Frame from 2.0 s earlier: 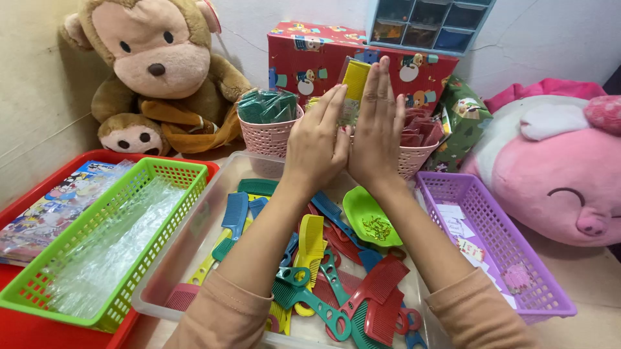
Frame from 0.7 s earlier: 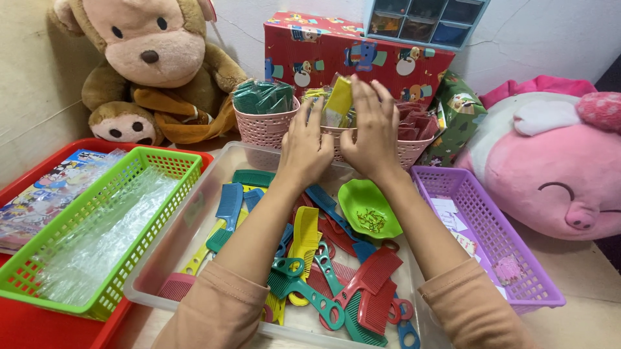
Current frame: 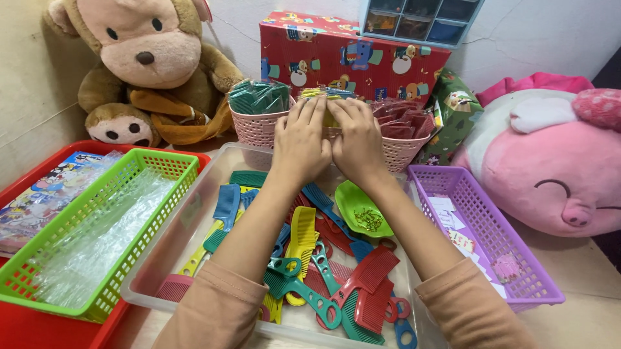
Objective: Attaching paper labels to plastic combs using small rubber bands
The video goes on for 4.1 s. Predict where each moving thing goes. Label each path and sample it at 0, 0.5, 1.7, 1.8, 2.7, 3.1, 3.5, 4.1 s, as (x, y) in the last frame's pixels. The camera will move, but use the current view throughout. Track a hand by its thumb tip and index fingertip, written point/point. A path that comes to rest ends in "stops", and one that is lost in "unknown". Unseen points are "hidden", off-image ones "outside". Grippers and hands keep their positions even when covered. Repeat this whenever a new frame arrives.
red plastic comb: (368, 272) (368, 272) hidden hidden (367, 263) (349, 242) (373, 215) (394, 206)
left hand: (319, 143)/(326, 97) (319, 143)/(321, 113) (335, 298)/(355, 256) (334, 296)/(348, 269) (338, 249)/(354, 230) (317, 216)/(314, 203) (363, 287)/(366, 206) (359, 274)/(367, 209)
right hand: (345, 137)/(328, 105) (337, 141)/(321, 119) (354, 309)/(347, 298) (354, 304)/(346, 294) (368, 271)/(353, 242) (376, 268)/(361, 247) (383, 252)/(375, 249) (392, 251)/(392, 250)

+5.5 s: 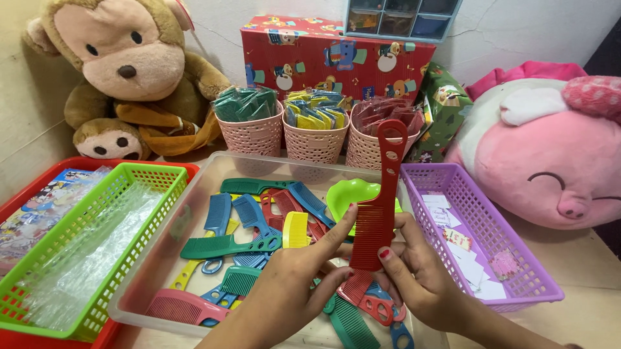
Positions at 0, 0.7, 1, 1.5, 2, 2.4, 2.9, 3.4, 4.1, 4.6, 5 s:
red plastic comb: (381, 199) (378, 196) (377, 196) (377, 194) (380, 193) (380, 192) (381, 190) (382, 189) (385, 186) (388, 182) (388, 181)
left hand: (350, 274)/(354, 207) (353, 303)/(358, 213) (353, 309)/(356, 213) (352, 311)/(357, 216) (352, 312)/(360, 220) (352, 315)/(360, 222) (352, 315)/(361, 224) (350, 317)/(362, 228) (348, 319)/(367, 232) (347, 319)/(370, 234) (345, 313)/(372, 240)
right hand: (380, 252)/(370, 237) (382, 245)/(369, 222) (382, 243)/(368, 219) (381, 242)/(368, 218) (383, 241)/(372, 217) (384, 241)/(372, 215) (384, 239)/(371, 216) (384, 237)/(372, 214) (387, 233)/(376, 213) (390, 228)/(381, 201) (390, 224)/(381, 197)

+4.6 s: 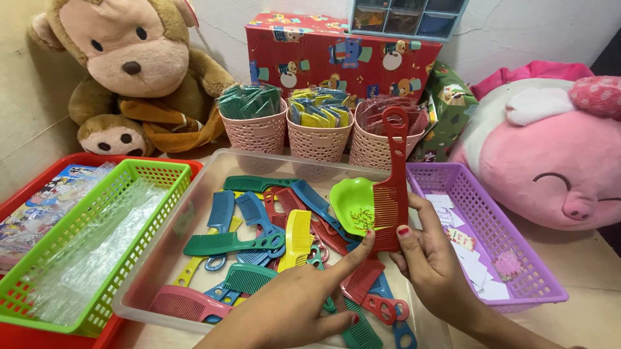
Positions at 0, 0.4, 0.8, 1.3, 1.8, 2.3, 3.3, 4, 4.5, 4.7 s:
red plastic comb: (395, 182) (394, 182) (393, 181) (394, 180) (394, 180) (387, 178) (363, 199) (379, 186) stops
left hand: (353, 320)/(376, 235) (350, 314)/(378, 241) (354, 315)/(380, 246) (353, 316)/(380, 246) (352, 319)/(380, 247) (356, 323)/(370, 235) (373, 310)/(344, 210) (355, 313)/(363, 219) (357, 308)/(371, 235) (364, 311)/(373, 244)
right hand: (397, 229)/(387, 201) (396, 225)/(387, 198) (398, 223)/(388, 197) (400, 222)/(392, 194) (400, 221)/(391, 195) (394, 221)/(382, 197) (377, 244)/(365, 212) (385, 232)/(375, 201) (391, 226)/(379, 201) (393, 227)/(381, 201)

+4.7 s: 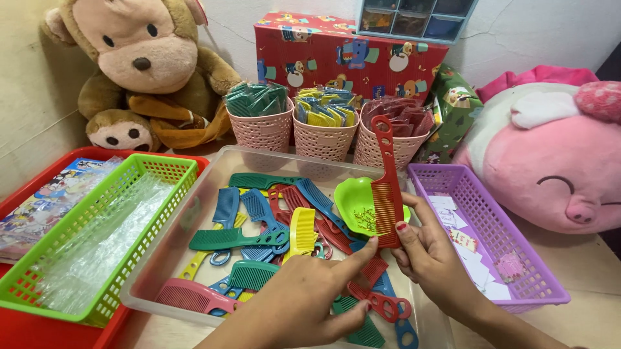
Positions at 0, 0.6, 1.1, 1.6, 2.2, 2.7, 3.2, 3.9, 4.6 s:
red plastic comb: (388, 184) (361, 223) (363, 246) (361, 246) (361, 272) (363, 295) (378, 267) (415, 238) (388, 223)
clear plastic sleeve: hidden hidden hidden hidden (160, 107) (323, 198) (353, 167) (336, 211) (329, 232)
left hand: (367, 307)/(377, 242) (238, 191)/(235, 159) (183, 184)/(160, 196) (160, 192)/(163, 202) (181, 157)/(151, 114) (328, 248)/(329, 223) (321, 236)/(357, 192) (331, 228)/(326, 214) (325, 243)/(322, 231)
right hand: (396, 226)/(385, 200) (390, 248)/(374, 232) (382, 261)/(364, 242) (380, 256)/(362, 242) (378, 257)/(362, 252) (370, 298)/(358, 296) (384, 253)/(370, 250) (419, 215)/(411, 207) (401, 241)/(400, 211)

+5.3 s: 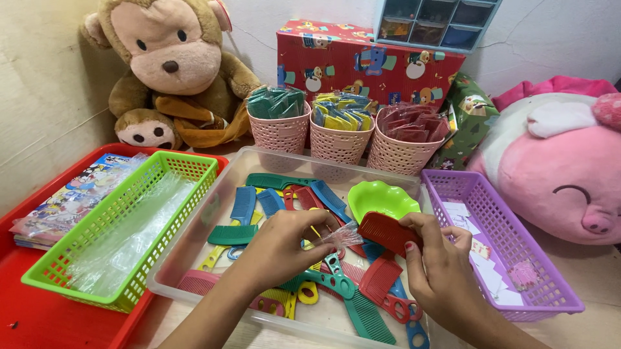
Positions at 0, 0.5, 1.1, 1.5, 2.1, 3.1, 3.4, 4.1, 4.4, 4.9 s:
red plastic comb: (393, 235) (393, 233) (384, 245) (379, 258) (379, 251) (375, 243) (363, 229) (362, 244) (363, 243) (352, 257)
clear plastic sleeve: (342, 237) (344, 239) (340, 245) (342, 260) (343, 250) (340, 240) (331, 227) (342, 247) (347, 246) (340, 259)
left hand: (334, 246)/(333, 238) (335, 250)/(335, 242) (338, 244)/(338, 246) (342, 255)/(344, 255) (345, 261)/(354, 234) (342, 249)/(353, 220) (346, 241)/(343, 208) (356, 269)/(359, 221) (349, 254)/(353, 225) (337, 282)/(344, 247)
right hand: (411, 247)/(402, 222) (412, 247)/(405, 224) (405, 254)/(391, 237) (397, 264)/(380, 248) (397, 260)/(385, 240) (391, 252)/(382, 233) (409, 244)/(395, 222) (395, 252)/(383, 234) (399, 251)/(390, 229) (414, 238)/(407, 210)

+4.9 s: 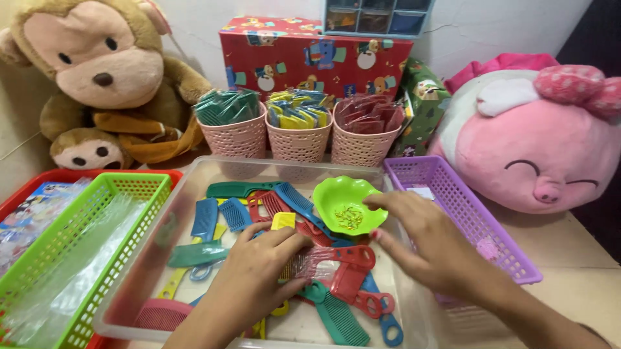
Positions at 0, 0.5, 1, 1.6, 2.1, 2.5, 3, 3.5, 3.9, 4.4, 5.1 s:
red plastic comb: (318, 259) (313, 263) (315, 265) (317, 268) (319, 253) (307, 242) (313, 249) (312, 253) (311, 251) (310, 258) (303, 245)
clear plastic sleeve: (306, 263) (303, 267) (304, 269) (306, 272) (304, 260) (298, 251) (303, 258) (303, 260) (301, 258) (303, 263) (290, 257)
small printed paper label: hidden hidden hidden (436, 209) (382, 224) (343, 247) (347, 232) (337, 250) (338, 250) (332, 249) (310, 243)
left hand: (306, 286)/(308, 251) (304, 289)/(303, 252) (308, 292)/(305, 256) (307, 293)/(303, 264) (308, 286)/(298, 252) (307, 272)/(301, 234) (308, 277)/(304, 238) (312, 283)/(308, 243) (310, 278)/(305, 240) (317, 282)/(311, 245) (310, 267)/(303, 234)
right hand: (374, 233)/(366, 205) (434, 246)/(412, 218) (445, 225)/(412, 204) (436, 209)/(433, 209) (385, 230)/(378, 197) (351, 249)/(350, 240) (359, 241)/(348, 219) (353, 253)/(334, 234) (351, 250)/(336, 231) (353, 253)/(346, 239) (346, 272)/(325, 233)

